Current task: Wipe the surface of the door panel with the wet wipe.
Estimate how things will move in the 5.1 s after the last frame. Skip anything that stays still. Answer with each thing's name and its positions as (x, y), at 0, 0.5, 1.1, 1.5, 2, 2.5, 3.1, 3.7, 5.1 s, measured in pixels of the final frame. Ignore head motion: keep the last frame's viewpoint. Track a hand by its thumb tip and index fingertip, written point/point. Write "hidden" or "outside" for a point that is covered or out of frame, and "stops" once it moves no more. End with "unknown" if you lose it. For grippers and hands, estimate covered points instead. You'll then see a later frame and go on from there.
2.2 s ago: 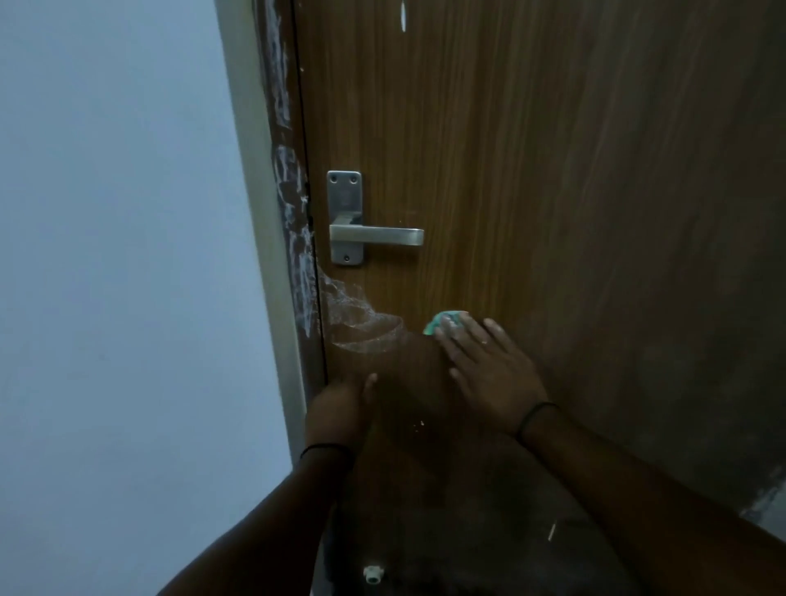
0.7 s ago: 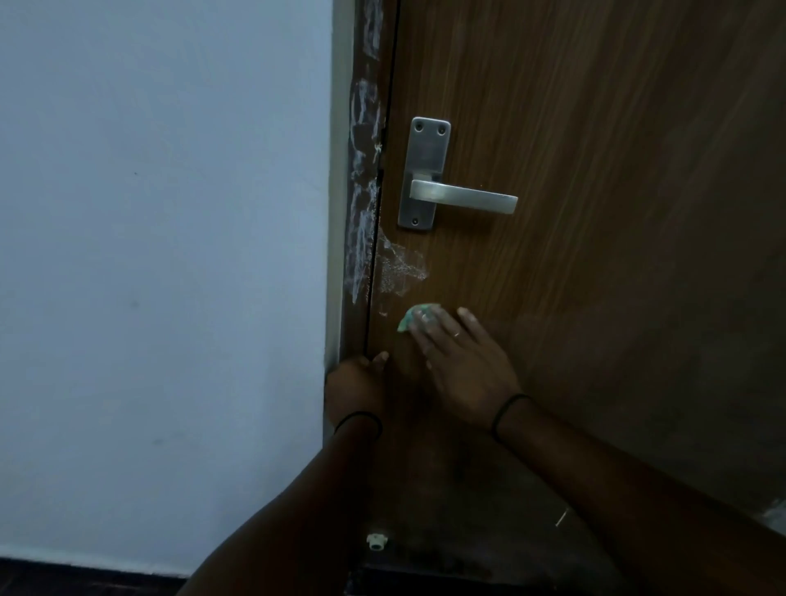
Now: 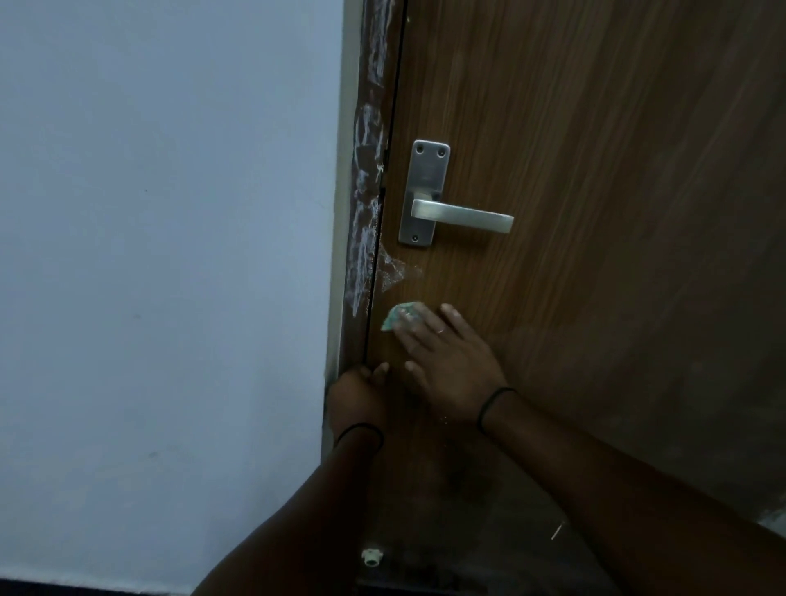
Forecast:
green wet wipe: (399, 315) (393, 259) (373, 293) (362, 300) (353, 273) (350, 264) (351, 255) (351, 245) (356, 185)
left hand: (383, 359)/(379, 381) (387, 347)/(383, 371) (368, 342)/(371, 358) (358, 356)/(362, 359) (366, 385)/(366, 377) (368, 377)/(371, 371) (362, 346)/(364, 337) (358, 357)/(360, 350) (368, 313)/(351, 260)
right hand: (412, 360)/(404, 317) (401, 312)/(399, 265) (385, 341)/(375, 298) (387, 342)/(363, 304) (376, 320)/(352, 275) (375, 302)/(354, 260) (368, 229)/(361, 230) (377, 235)/(376, 247) (377, 188)/(374, 196)

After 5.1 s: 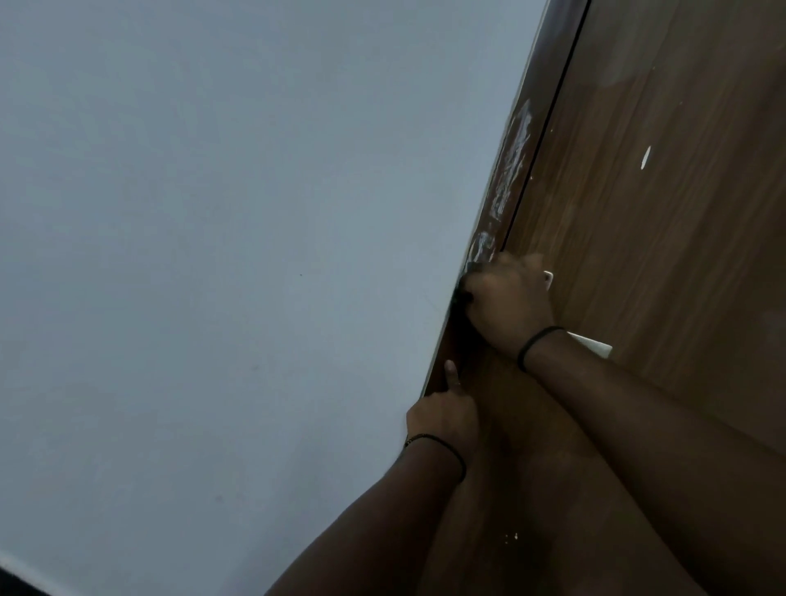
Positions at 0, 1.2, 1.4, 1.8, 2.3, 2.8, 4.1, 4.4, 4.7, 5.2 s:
green wet wipe: (463, 292) (472, 270) (495, 227) (478, 322) (555, 246) (481, 235) (527, 117) (525, 131) (515, 168) (648, 315)
left hand: (449, 406)/(441, 353) (449, 403)/(443, 353) (449, 403)/(443, 353) (463, 409)/(452, 350) (509, 294)/(496, 245) (506, 305)/(495, 254) (503, 308)/(490, 250) (501, 306)/(491, 252) (498, 298)/(491, 250) (510, 339)/(492, 296)
right hand: (481, 298)/(477, 304) (491, 272)/(473, 271) (516, 231)/(493, 231) (490, 316)/(477, 316) (564, 251)/(555, 221) (502, 243)/(501, 249) (537, 131)/(527, 131) (534, 137)/(528, 135) (528, 193)/(527, 183) (666, 318)/(652, 310)

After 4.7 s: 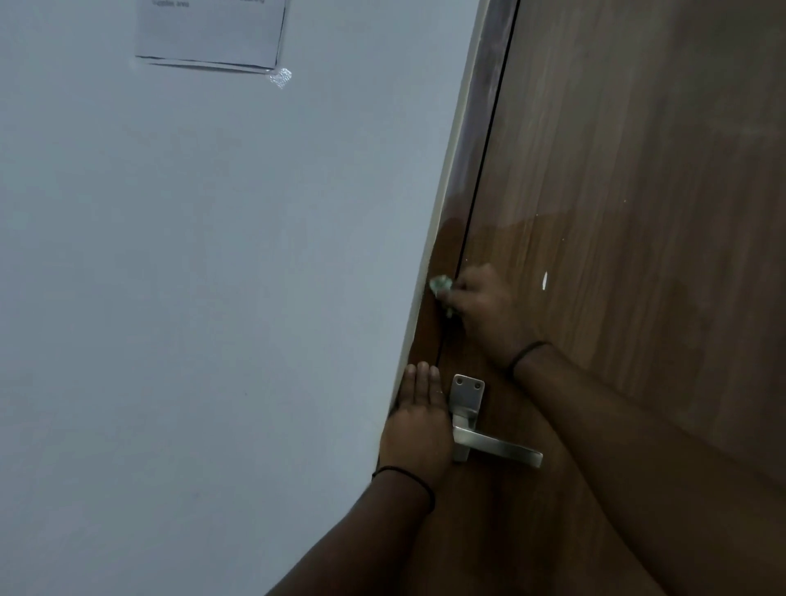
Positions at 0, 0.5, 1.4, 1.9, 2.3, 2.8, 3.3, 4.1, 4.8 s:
green wet wipe: (441, 289) (568, 422) (505, 462) (488, 359) (433, 353) (448, 343) (457, 375) (454, 408) (428, 413)
left hand: (439, 406)/(428, 360) (448, 452)/(430, 406) (486, 458)/(490, 438) (435, 430)/(435, 419) (417, 431)/(424, 419) (418, 429)/(424, 418) (428, 434)/(428, 415) (420, 439)/(423, 419) (411, 443)/(417, 421)
right hand: (454, 309)/(452, 301) (583, 425)/(570, 417) (512, 459)/(511, 431) (498, 358)/(493, 349) (442, 361)/(437, 359) (454, 359)/(452, 353) (464, 369)/(456, 365) (467, 413)/(454, 411) (442, 426)/(436, 431)

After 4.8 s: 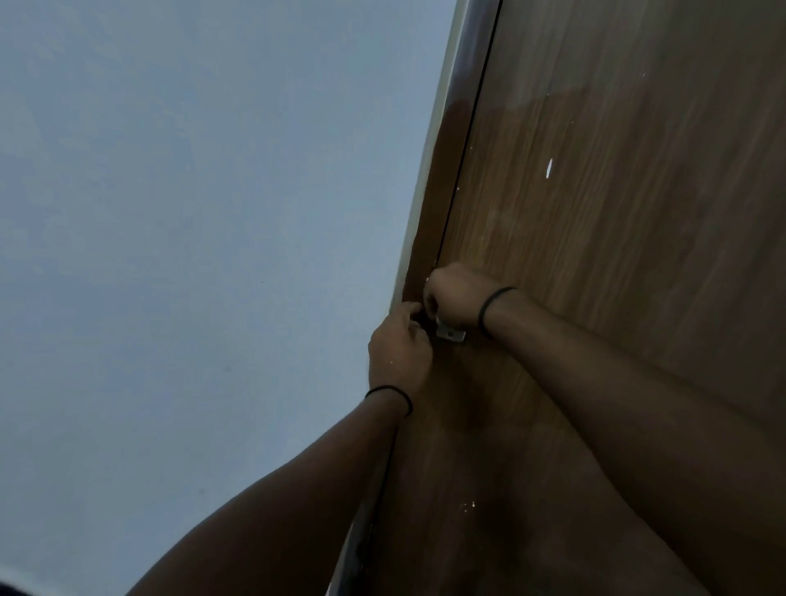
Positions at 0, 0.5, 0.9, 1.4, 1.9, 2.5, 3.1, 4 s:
green wet wipe: (429, 299) (474, 312) (479, 311) (486, 310) (529, 333) (449, 336) (461, 348) (448, 357)
left hand: (413, 323)/(419, 306) (420, 327)/(423, 309) (411, 332)/(415, 315) (422, 338)/(427, 322) (416, 340)/(422, 324) (439, 328)/(445, 317) (450, 348)/(457, 346) (435, 352)/(448, 353)
right hand: (441, 310)/(435, 315) (480, 299)/(468, 299) (487, 336)/(463, 313) (502, 302)/(485, 290) (537, 326)/(521, 320) (458, 333)/(458, 330) (475, 342)/(471, 336) (448, 363)/(446, 355)

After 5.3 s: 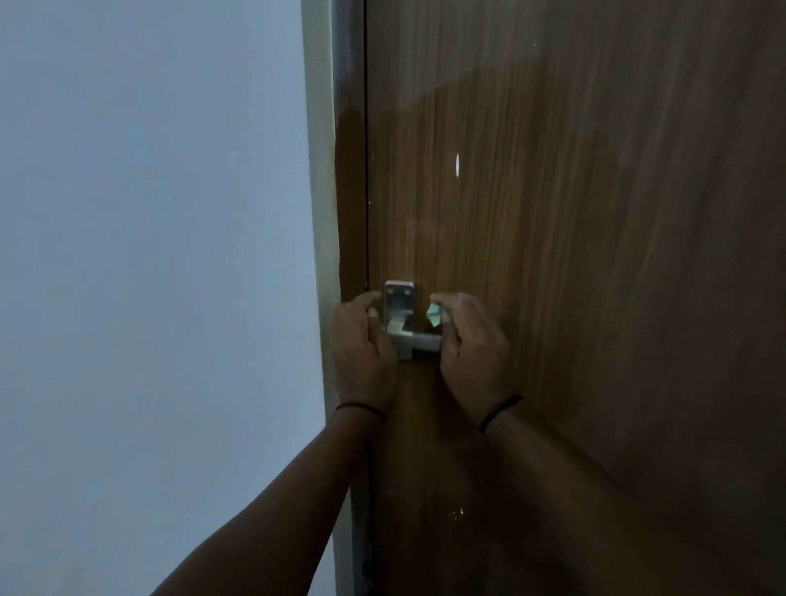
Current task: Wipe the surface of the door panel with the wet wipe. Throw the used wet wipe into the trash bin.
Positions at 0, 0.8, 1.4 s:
green wet wipe: (435, 313) (444, 271) (628, 337)
left hand: (368, 312)/(374, 300) (420, 264)/(423, 259) (614, 327)/(623, 329)
right hand: (450, 315)/(436, 299) (463, 267)/(458, 259) (643, 338)/(648, 327)

